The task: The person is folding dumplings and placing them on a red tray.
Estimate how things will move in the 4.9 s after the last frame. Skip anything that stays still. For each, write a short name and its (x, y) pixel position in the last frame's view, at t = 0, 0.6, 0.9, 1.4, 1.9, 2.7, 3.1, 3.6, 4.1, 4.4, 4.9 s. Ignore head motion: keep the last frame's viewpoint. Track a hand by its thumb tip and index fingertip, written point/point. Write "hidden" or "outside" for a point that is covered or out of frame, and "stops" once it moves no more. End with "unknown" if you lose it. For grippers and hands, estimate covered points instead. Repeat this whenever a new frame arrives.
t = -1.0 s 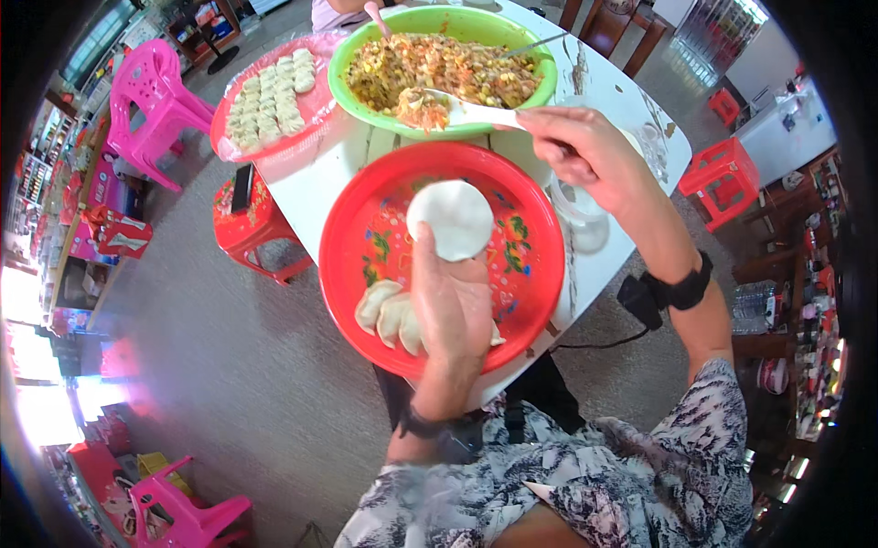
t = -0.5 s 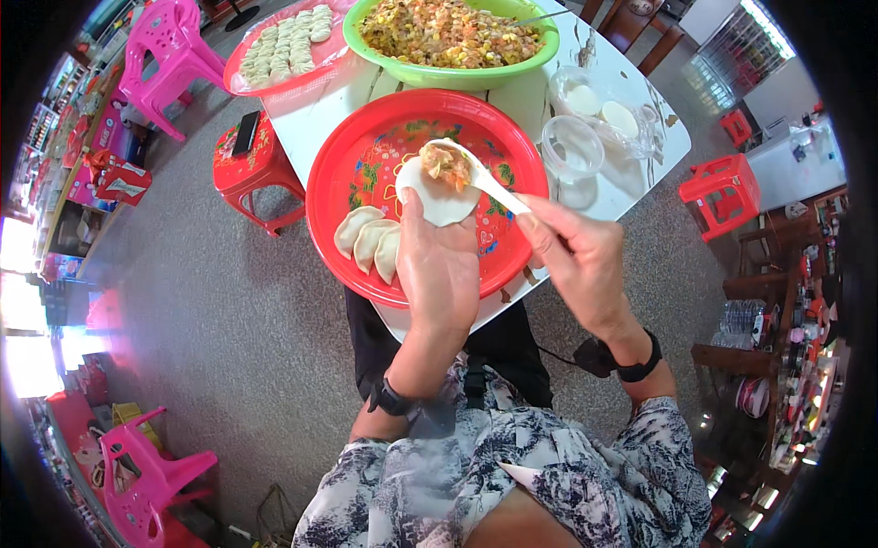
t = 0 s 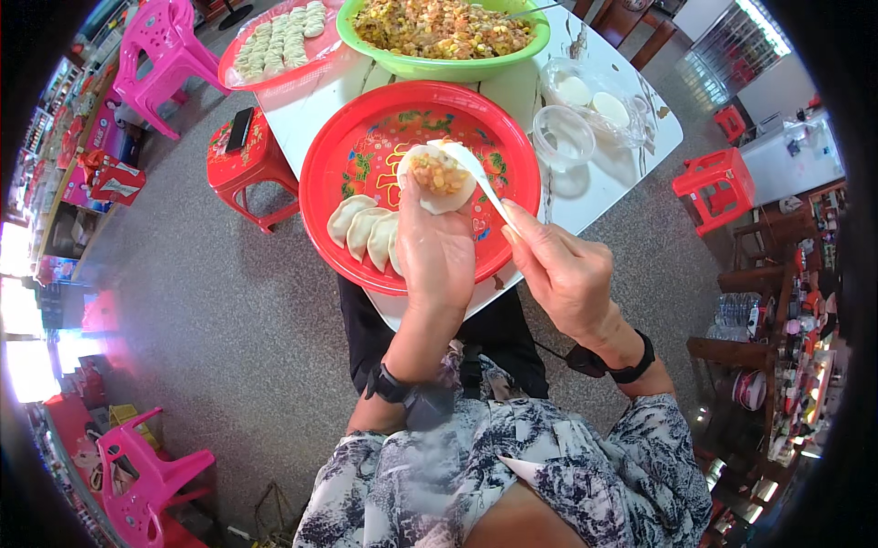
white plastic spoon: (480, 175) (464, 192) (465, 180) (472, 152) (444, 195) (447, 39) (425, 43) (428, 54) (436, 32) (454, 26) (433, 127)
round white dumpling wrapper: (436, 178) (431, 186) (430, 186) (427, 184) (408, 171) (412, 178) (412, 173) (410, 168) (408, 162) (415, 144) (393, 147)
left hand: (403, 175)/(424, 149) (399, 185)/(419, 156) (394, 185)/(415, 156) (388, 182)/(416, 154) (362, 173)/(397, 151) (371, 180)/(405, 156) (373, 174)/(406, 153) unknown
right hand: (513, 238)/(511, 201) (510, 235)/(502, 201) (511, 218)/(502, 185) (524, 206)/(515, 174) (521, 232)/(500, 201) (471, 46)/(475, 51) (441, 46)/(447, 50) (450, 49)/(453, 59) (467, 28)/(463, 41) (491, 26)/(486, 39) (486, 152)/(473, 135)

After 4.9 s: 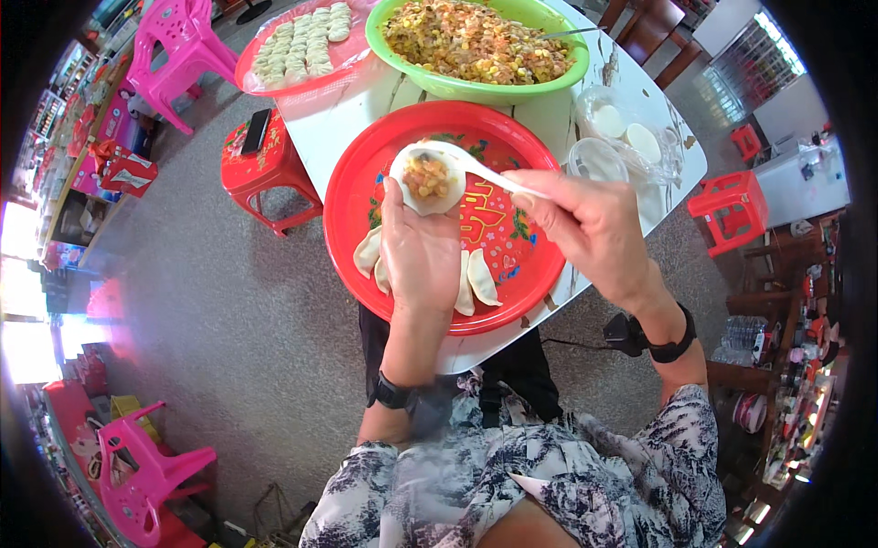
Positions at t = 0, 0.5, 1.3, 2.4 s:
white plastic spoon: (475, 166) (498, 97) (460, 73) (483, 168)
round white dumpling wrapper: (427, 178) (431, 188) (419, 195) (436, 189)
left hand: (385, 181)/(417, 149) (387, 191)/(419, 160) (373, 194)/(408, 168) (392, 185)/(425, 157)
right hand: (529, 198)/(516, 178) (553, 150)/(542, 125) (486, 70)/(500, 96) (543, 220)/(528, 188)

